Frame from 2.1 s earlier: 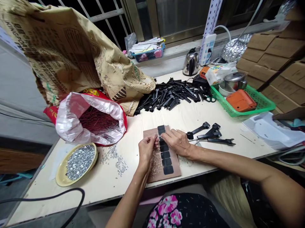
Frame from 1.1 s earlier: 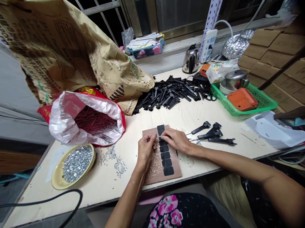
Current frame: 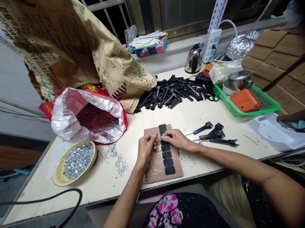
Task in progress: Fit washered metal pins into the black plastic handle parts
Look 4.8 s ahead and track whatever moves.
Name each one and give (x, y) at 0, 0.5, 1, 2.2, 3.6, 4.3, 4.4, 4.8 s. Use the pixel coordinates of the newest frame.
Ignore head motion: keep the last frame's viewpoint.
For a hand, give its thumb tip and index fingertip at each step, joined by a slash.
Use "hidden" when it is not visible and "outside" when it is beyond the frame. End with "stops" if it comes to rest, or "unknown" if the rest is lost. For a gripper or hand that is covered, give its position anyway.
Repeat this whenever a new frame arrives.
right hand: (162, 137)/(163, 140) (167, 137)/(166, 140) (167, 137)/(166, 140) (167, 136)/(166, 134) (166, 134)/(166, 135) (166, 135)/(167, 136) stops

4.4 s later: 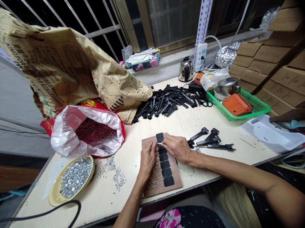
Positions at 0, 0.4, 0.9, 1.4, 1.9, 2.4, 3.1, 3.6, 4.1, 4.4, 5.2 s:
black plastic handle with pin: (191, 144) (190, 143) (191, 141) (187, 143) (189, 142) (189, 139) (188, 140) (187, 141) (185, 129) (188, 145) (188, 142)
left hand: (157, 142)/(159, 149) (158, 142)/(158, 149) (153, 141)/(153, 142) (154, 141)/(155, 141) (156, 142)/(157, 143) (156, 142)/(158, 146) (159, 144)/(159, 149) (158, 146)/(158, 151) (151, 147)/(149, 139) (154, 149)/(151, 140) (154, 149)/(152, 140)
right hand: (163, 144)/(164, 145) (163, 144)/(165, 145) (163, 144)/(163, 144) (160, 144)/(156, 141) (161, 143)/(160, 142) (163, 143)/(164, 145) (164, 146)/(163, 147) (163, 146)/(162, 146) (164, 133)/(165, 133) (170, 155)/(172, 159) (170, 157)/(172, 159)

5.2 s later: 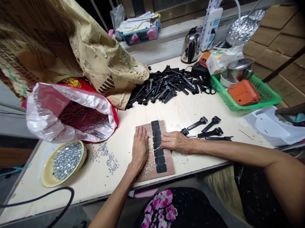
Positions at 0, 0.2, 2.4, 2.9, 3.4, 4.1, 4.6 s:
left hand: (148, 137)/(145, 128) (147, 136)/(145, 128) (148, 137)/(149, 127) (146, 137)/(144, 128) (144, 126)/(148, 123) (144, 121)/(149, 120) (139, 117)/(142, 113)
right hand: (163, 146)/(166, 148) (163, 147)/(166, 148) (273, 149)/(273, 125) (167, 95)/(161, 95) (167, 106)/(163, 101) (168, 102)/(163, 100) (163, 97)/(160, 97)

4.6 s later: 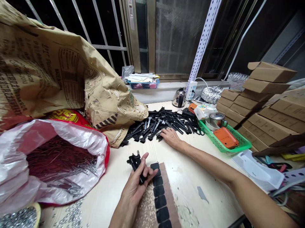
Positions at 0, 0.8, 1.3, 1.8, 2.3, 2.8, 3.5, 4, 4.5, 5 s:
bunch of black plastic handles: (137, 165) (136, 160) (129, 161) (129, 171) (74, 227) outside outside outside outside outside
left hand: (145, 160)/(146, 154) (146, 156)/(145, 151) (145, 158)/(140, 155) (142, 170)/(137, 163) (104, 214)/(102, 209) outside outside/(78, 227) outside outside outside
right hand: (164, 136)/(161, 136) (162, 137)/(162, 133) (156, 137)/(150, 136) (157, 140)/(155, 139) (104, 184)/(101, 189) unknown

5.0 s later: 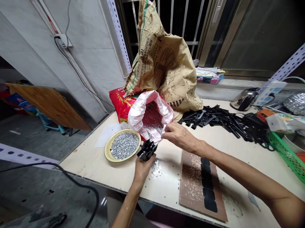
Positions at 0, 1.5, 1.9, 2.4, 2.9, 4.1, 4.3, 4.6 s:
bunch of black plastic handles: (147, 151) (144, 149) (155, 145) (159, 146) (150, 146) (148, 141) (146, 142) (149, 142)
thin metal pin: hidden (158, 126) (169, 130) hidden hidden hidden hidden hidden
left hand: (155, 154)/(153, 152) (155, 152)/(152, 148) (161, 149)/(160, 145) (167, 151)/(165, 148) (159, 149)/(156, 146) stops
right hand: (165, 136)/(164, 138) (164, 130)/(164, 130) (166, 134)/(164, 131) (160, 137)/(156, 138) (155, 127)/(155, 127) unknown

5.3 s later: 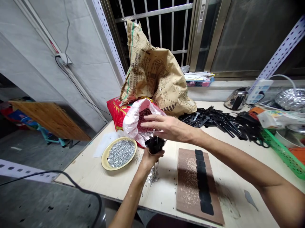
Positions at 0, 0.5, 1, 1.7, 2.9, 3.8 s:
bunch of black plastic handles: (155, 145) (159, 140) (166, 135) (164, 137) (156, 139) (153, 135)
small bunch of black plastic handles: hidden hidden hidden (176, 132) (189, 131) (188, 132)
left hand: (165, 152)/(163, 150) (168, 143)/(168, 141) (171, 138)/(169, 137) (171, 137)/(168, 133) (167, 136)/(165, 136) (163, 131)/(163, 128)
right hand: (155, 132)/(144, 129) (166, 139)/(162, 139) (172, 131)/(167, 129) (170, 134)/(169, 127) (183, 129)/(184, 126) (183, 128)/(181, 128)

